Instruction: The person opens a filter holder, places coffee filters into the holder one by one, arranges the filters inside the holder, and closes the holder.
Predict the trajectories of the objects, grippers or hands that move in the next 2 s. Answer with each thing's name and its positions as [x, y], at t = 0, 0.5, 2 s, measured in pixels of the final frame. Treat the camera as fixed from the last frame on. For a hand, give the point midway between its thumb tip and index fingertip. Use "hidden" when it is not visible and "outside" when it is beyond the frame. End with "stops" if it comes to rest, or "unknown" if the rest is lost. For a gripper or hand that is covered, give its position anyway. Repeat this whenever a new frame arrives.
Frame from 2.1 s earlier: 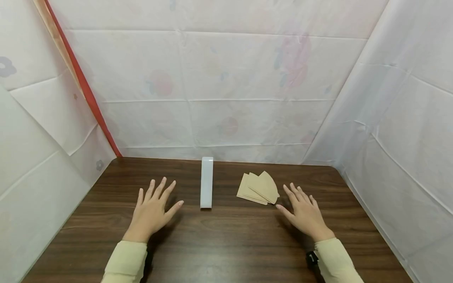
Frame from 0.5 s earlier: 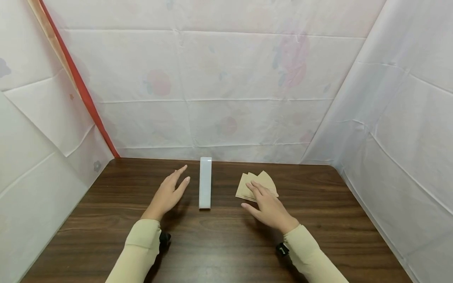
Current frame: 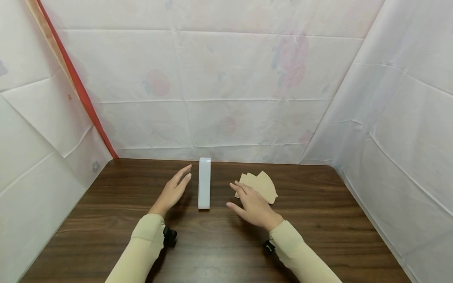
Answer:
left hand: [184, 169] [185, 166] [196, 166]
right hand: [223, 194] [211, 192] [199, 190]

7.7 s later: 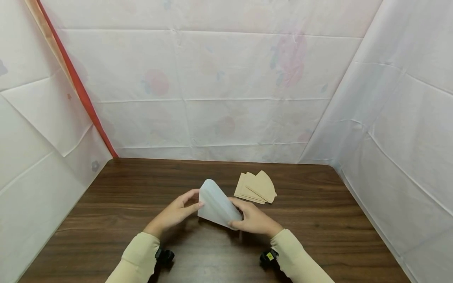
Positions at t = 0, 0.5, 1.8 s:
white plastic filter holder with hinged lid: [217, 207] [219, 209] [225, 214]
left hand: [199, 200] [201, 203] [206, 213]
right hand: [218, 213] [222, 215] [228, 220]

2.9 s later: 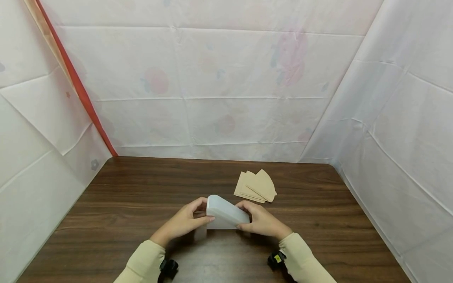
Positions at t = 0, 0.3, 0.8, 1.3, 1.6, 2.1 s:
right hand: [229, 220] [228, 219] [222, 212] [212, 205] [207, 204] [204, 205]

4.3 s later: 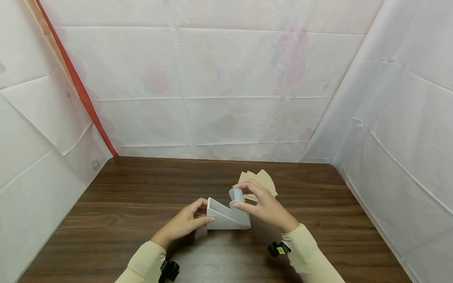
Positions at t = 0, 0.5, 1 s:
right hand: [228, 199] [246, 197] [260, 199]

